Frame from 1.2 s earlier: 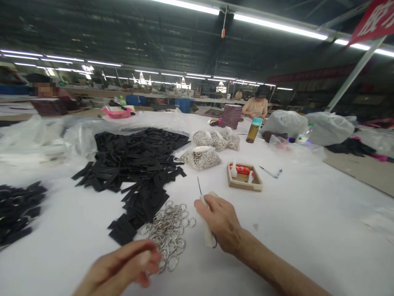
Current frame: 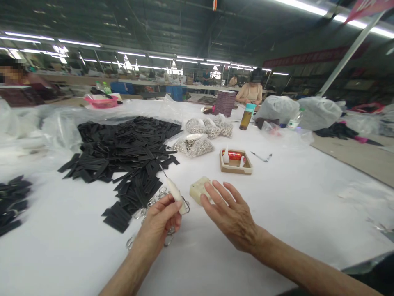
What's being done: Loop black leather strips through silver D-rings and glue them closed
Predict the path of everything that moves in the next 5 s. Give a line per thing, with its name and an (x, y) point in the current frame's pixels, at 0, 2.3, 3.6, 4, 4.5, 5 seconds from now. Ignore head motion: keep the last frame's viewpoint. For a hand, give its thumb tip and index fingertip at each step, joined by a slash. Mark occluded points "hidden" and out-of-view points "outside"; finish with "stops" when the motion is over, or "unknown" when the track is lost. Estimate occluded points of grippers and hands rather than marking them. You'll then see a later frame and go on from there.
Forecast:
white-handled awl: (175, 192) (186, 197) (268, 131) (248, 148) (225, 168) (200, 190)
right hand: (211, 207)/(201, 199) (190, 205)/(182, 207) (242, 119)/(245, 120) unknown

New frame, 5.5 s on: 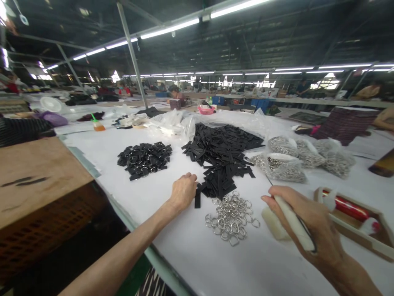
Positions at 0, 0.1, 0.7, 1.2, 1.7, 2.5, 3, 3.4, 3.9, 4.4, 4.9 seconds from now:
white-handled awl: (291, 218) (289, 218) outside (268, 238) (258, 242) (243, 249) (252, 243) (293, 214) (290, 212) (288, 214) (267, 229)
black leather strip: hidden (203, 189) (225, 188) (237, 185) (236, 188) (230, 183) (232, 185) (249, 208) (254, 204) (254, 205) (247, 202)
silver D-ring: hidden hidden hidden hidden hidden hidden (240, 223) (262, 200) (261, 203) (259, 202) (247, 200)
left hand: (198, 185)/(199, 186) (203, 189)/(202, 190) (230, 190)/(229, 187) (240, 183)/(237, 183) (237, 186)/(237, 187) (231, 183)/(232, 183) (235, 186)/(236, 185) (252, 209)/(257, 211) (245, 207)/(253, 209) (252, 208)/(258, 202) (250, 203)/(248, 198)
right hand: (271, 202)/(270, 196) (268, 203)/(266, 198) (372, 164)/(379, 168) (256, 225)/(256, 227) (249, 227)/(245, 232) (242, 234)/(235, 237) (246, 226)/(241, 230) (268, 200)/(276, 202) (267, 199)/(275, 205) (268, 201)/(273, 207) (259, 218)/(251, 215)

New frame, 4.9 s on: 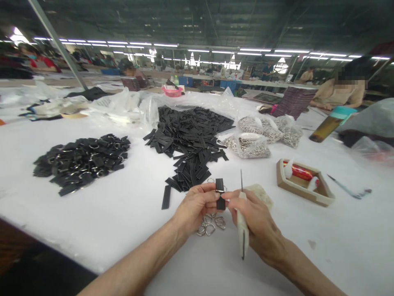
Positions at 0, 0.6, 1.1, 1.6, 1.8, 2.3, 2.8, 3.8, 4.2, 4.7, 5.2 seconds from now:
white-handled awl: (243, 220) (249, 225) (253, 211) (253, 208) (252, 205) (253, 208) (254, 205) (250, 206) (252, 207) (253, 207) (303, 192)
black leather strip: (220, 194) (221, 195) (228, 190) (229, 192) (228, 193) (229, 194) (228, 196) (226, 196) (228, 196) (227, 197) (223, 196)
silver D-ring: (220, 192) (224, 193) hidden hidden hidden hidden hidden hidden hidden hidden (227, 202)
left hand: (224, 194)/(221, 188) (225, 195)/(219, 192) (233, 197)/(235, 198) (235, 199)/(236, 202) (234, 200)/(234, 203) (235, 200)/(235, 203) (235, 203)/(238, 203) (234, 201)/(234, 204) (238, 201)/(234, 205) (235, 200)/(233, 204) (229, 196)/(226, 198)
right hand: (233, 209)/(226, 209) (232, 205)/(231, 204) (236, 199)/(239, 198) (236, 197)/(240, 197) (235, 197)/(241, 197) (235, 199)/(238, 195) (235, 199)/(242, 196) (234, 198)/(236, 197) (235, 198)/(238, 198) (235, 198)/(238, 198) (273, 183)/(268, 180)

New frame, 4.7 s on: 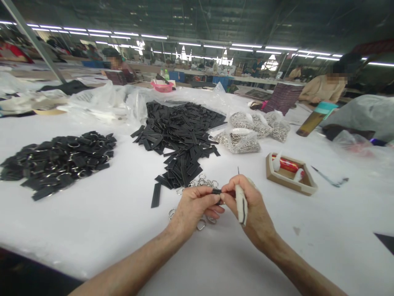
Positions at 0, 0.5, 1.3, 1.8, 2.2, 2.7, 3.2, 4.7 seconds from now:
white-handled awl: (241, 202) (288, 185) (275, 180) (281, 178) (289, 177) (275, 183) (272, 184) (252, 210)
black leather strip: (217, 193) (213, 193) (216, 194) (217, 194) (216, 193) (220, 196) (223, 199) (219, 198)
silver D-ring: hidden (217, 198) (222, 200) (223, 200) (222, 198) (225, 203) (226, 206) (223, 205)
left hand: (224, 196)/(222, 200) (218, 192)/(216, 195) (222, 194)/(222, 197) (223, 195)/(222, 199) (222, 194)/(223, 199) (226, 198)/(230, 202) (228, 201)/(231, 206) (223, 199)/(227, 205)
right hand: (225, 194)/(227, 194) (260, 177)/(256, 175) (257, 187)/(258, 189) (258, 186)/(262, 189) (257, 177)/(264, 183) (249, 182)/(254, 186) (243, 187)/(249, 190) (227, 198)/(228, 195)

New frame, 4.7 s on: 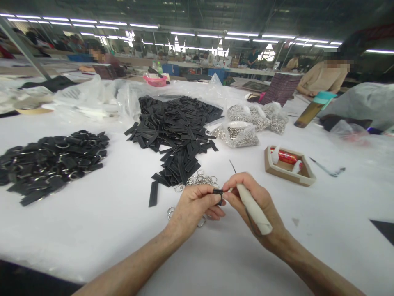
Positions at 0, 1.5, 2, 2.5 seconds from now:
white-handled awl: (251, 206) hidden hidden (293, 175)
black leather strip: (218, 195) hidden hidden (149, 172)

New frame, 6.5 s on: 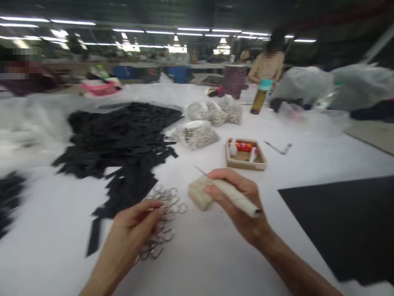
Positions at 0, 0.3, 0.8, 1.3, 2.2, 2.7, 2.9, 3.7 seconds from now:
white-handled awl: (233, 195) (227, 198) (224, 206) (219, 212) (215, 215) (232, 194) (231, 194) (175, 240)
black leather strip: hidden hidden hidden hidden (123, 203) (122, 211) (135, 198) (133, 206)
left hand: (164, 210)/(163, 208) (143, 222)/(146, 238) (178, 223)/(175, 198) (172, 246)/(171, 220) (121, 212)/(124, 209) (132, 210)/(126, 204) (139, 200)/(132, 198) (138, 206)/(132, 204)
right hand: (204, 189)/(202, 182) (202, 191)/(207, 186) (197, 201)/(201, 192) (193, 206)/(195, 198) (192, 210)/(194, 200) (203, 195)/(206, 199) (200, 198)/(202, 201) (172, 231)/(174, 239)

